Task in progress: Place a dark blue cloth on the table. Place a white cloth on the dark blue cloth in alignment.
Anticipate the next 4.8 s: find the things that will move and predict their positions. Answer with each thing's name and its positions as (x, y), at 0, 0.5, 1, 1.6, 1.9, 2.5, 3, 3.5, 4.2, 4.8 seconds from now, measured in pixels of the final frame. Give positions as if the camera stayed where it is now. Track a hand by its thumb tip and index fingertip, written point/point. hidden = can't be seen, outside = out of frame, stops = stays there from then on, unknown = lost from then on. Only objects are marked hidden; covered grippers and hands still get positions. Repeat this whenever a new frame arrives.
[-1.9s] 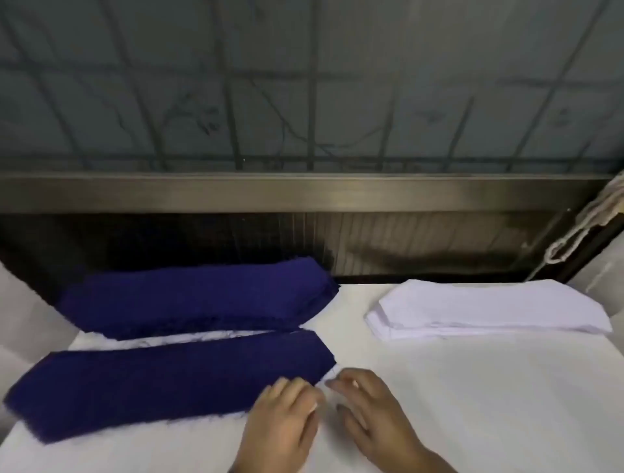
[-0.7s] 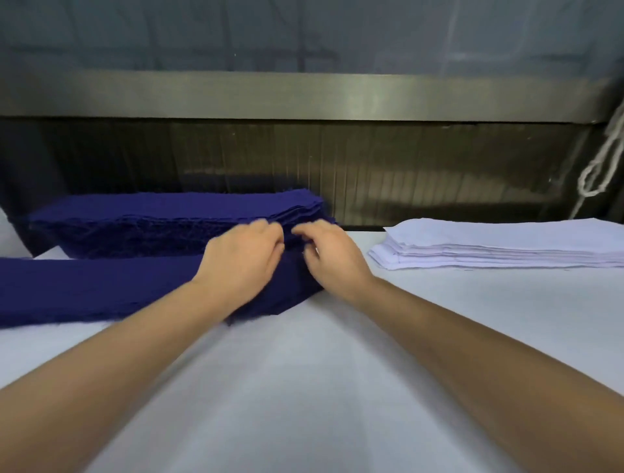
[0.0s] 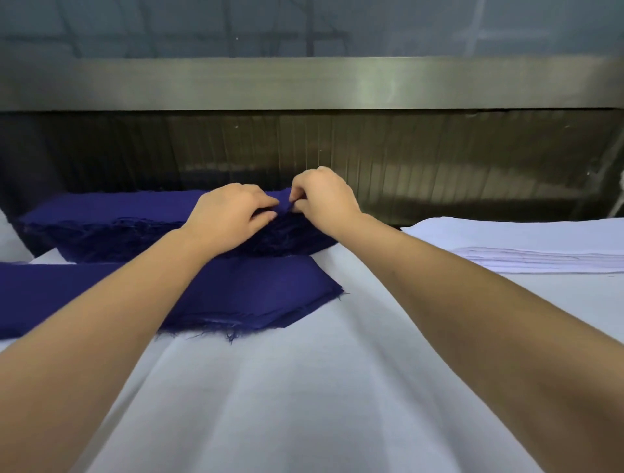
dark blue cloth strip: (171, 206) (168, 205) (168, 205) (350, 215) (452, 310) (517, 357) (522, 355) stops
stack of white cloth strips: (527, 246) (527, 246) (527, 246) (527, 246) (527, 246) (527, 246) (527, 246) (527, 246) (600, 232) (516, 243)
left hand: (277, 210)/(282, 197) (274, 199)/(267, 191) (262, 201)/(266, 186) (218, 218)/(223, 212) (279, 288)/(308, 281) (283, 327)/(330, 334) (388, 307)/(408, 308) (444, 280)/(447, 254) (454, 239)/(463, 220) (447, 247)/(470, 201)
right hand: (292, 203)/(289, 201) (284, 198)/(283, 196) (290, 180)/(282, 182) (500, 213)/(488, 211) outside outside (552, 263)/(541, 229) (519, 262)/(497, 225) (506, 261)/(492, 217) (543, 247)/(538, 225)

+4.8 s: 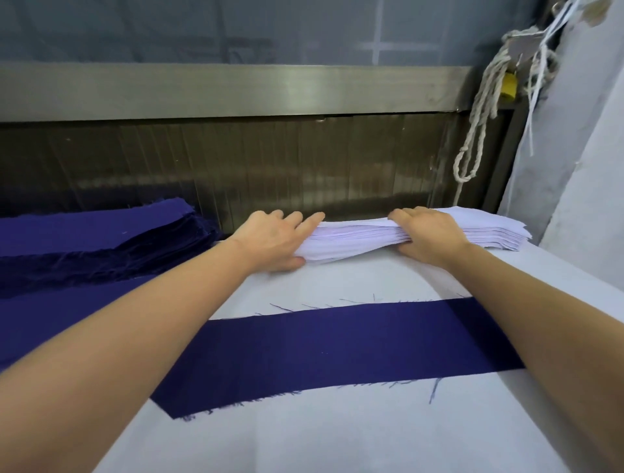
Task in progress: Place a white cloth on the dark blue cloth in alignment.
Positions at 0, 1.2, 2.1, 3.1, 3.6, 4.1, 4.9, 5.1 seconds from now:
stack of white cloth strips: (371, 237) (375, 233) (359, 253) stops
white cloth strip: hidden (368, 219) (353, 236) (351, 229) (357, 235) stops
left hand: (309, 248)/(324, 203) (270, 222)/(282, 216) (257, 230)/(263, 224) (235, 208)/(239, 189) (260, 230)/(256, 227) (255, 222)/(254, 223) (243, 231)/(254, 220) (244, 233)/(252, 219)
right hand: (395, 238)/(391, 218) (474, 212)/(451, 213) (428, 220)/(432, 219) (459, 203)/(464, 204) (456, 207)/(451, 204) (470, 207)/(469, 207) (496, 220)/(481, 212) (490, 223)/(489, 213)

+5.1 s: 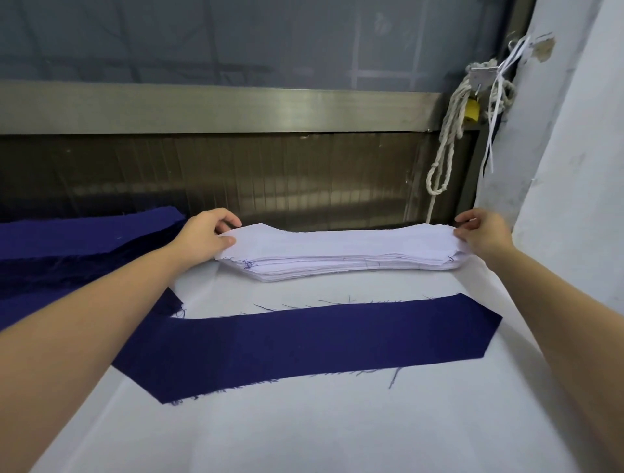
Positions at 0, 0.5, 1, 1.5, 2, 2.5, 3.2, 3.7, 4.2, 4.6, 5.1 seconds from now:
stack of white cloth strips: (341, 262) (343, 262) (341, 268) (341, 268) (331, 277) stops
white cloth strip: (341, 243) (343, 245) (340, 250) (340, 250) (339, 250) (334, 225) (319, 291) (309, 341) (310, 331) (313, 333) (316, 333)
left hand: (231, 239)/(239, 226) (250, 247)/(244, 241) (257, 257)/(254, 266) (252, 266)/(256, 257) (252, 238)/(257, 233) (229, 209)/(234, 209) (162, 286)/(174, 296) (151, 318)/(154, 299) (143, 333)/(155, 327) (152, 338)/(165, 337) (155, 343)/(169, 344)
right hand: (457, 232)/(457, 223) (429, 238)/(447, 238) (429, 246)/(437, 245) (433, 243)/(441, 236) (439, 232)/(439, 228) (454, 208)/(454, 204) (462, 268)/(459, 267) (460, 280)/(456, 291) (460, 300)/(457, 298) (454, 304)/(449, 308) (455, 303)/(447, 311)

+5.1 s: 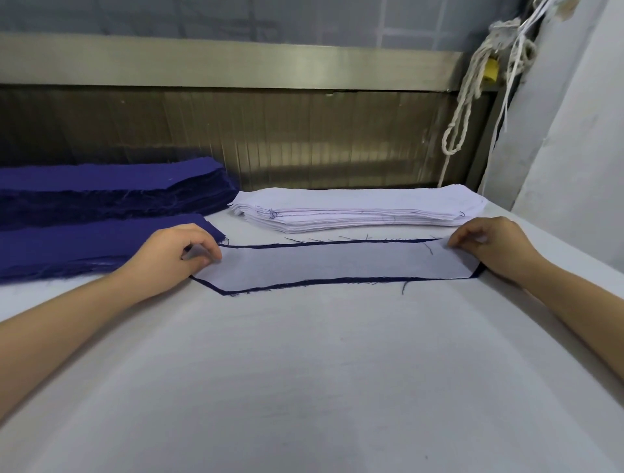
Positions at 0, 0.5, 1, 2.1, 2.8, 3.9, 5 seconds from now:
white cloth strip: (356, 199) (356, 199) (354, 199) (347, 199) (349, 197) (343, 214) (340, 259)
left hand: (208, 261)/(220, 260) (203, 252)/(221, 253) (257, 179)/(255, 183) (259, 181)/(256, 178) (246, 157)/(250, 161) (213, 210)/(217, 198) (217, 262)/(220, 244)
right hand: (460, 242)/(451, 247) (466, 238)/(452, 242) (460, 190)/(456, 188) (467, 178)/(461, 180) (460, 177)/(459, 176) (473, 209)/(474, 207) (474, 241)/(469, 231)

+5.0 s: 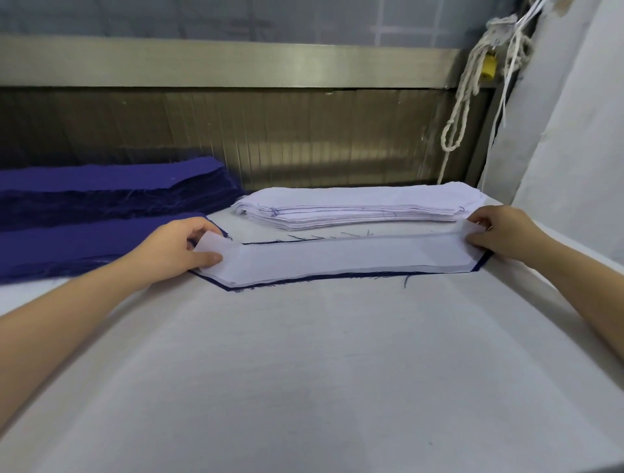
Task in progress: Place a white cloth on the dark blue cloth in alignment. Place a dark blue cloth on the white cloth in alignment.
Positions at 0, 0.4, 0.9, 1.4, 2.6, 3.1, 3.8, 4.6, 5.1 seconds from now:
white cloth strip: (341, 256) (342, 255) (342, 254) (342, 257) (345, 257) (344, 258) (341, 271) stops
dark blue cloth strip: (93, 178) (93, 178) (93, 178) (93, 178) (93, 178) (93, 178) (93, 178) (73, 184) (72, 184)
left hand: (220, 260)/(223, 241) (216, 256)/(225, 238) (213, 257)/(224, 249) (207, 257)/(223, 248) (203, 257)/(226, 251) (198, 257)/(221, 252) (193, 225)/(214, 230) (142, 182)/(137, 173) (139, 174)/(137, 175)
right hand: (474, 236)/(469, 226) (474, 236)/(467, 221) (480, 236)/(462, 221) (483, 236)/(460, 225) (464, 238)/(467, 231) (456, 242)/(465, 231) (411, 206)/(413, 191) (199, 170)/(218, 175) (193, 166)/(207, 170)

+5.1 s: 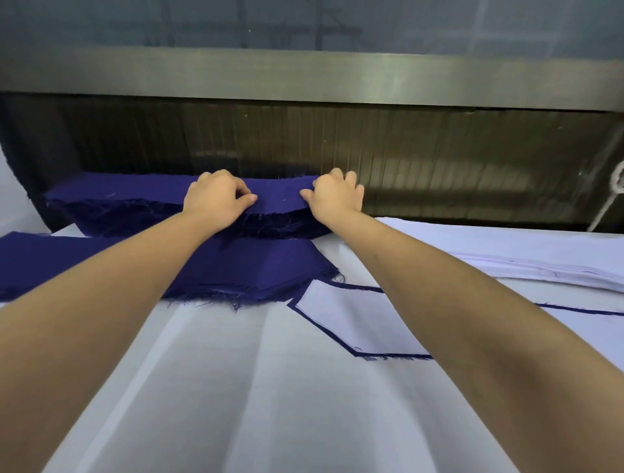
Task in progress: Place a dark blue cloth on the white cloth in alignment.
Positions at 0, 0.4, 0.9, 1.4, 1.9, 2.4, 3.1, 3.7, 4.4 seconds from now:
dark blue cloth strip: (180, 189) (183, 189) (200, 200) (329, 222) (474, 278) (524, 317) (517, 345) (520, 343) (513, 347)
left hand: (253, 191)/(249, 191) (247, 199)/(261, 153) (261, 181)/(250, 162) (274, 199)/(266, 200) (304, 228)/(299, 231) (328, 246)/(319, 256) (330, 289)/(316, 296) (324, 282)/(308, 286) (328, 302)/(317, 289)
right hand: (305, 186)/(315, 191) (302, 176)/(290, 173) (333, 176)/(339, 154) (493, 206)/(488, 211) outside outside outside outside outside

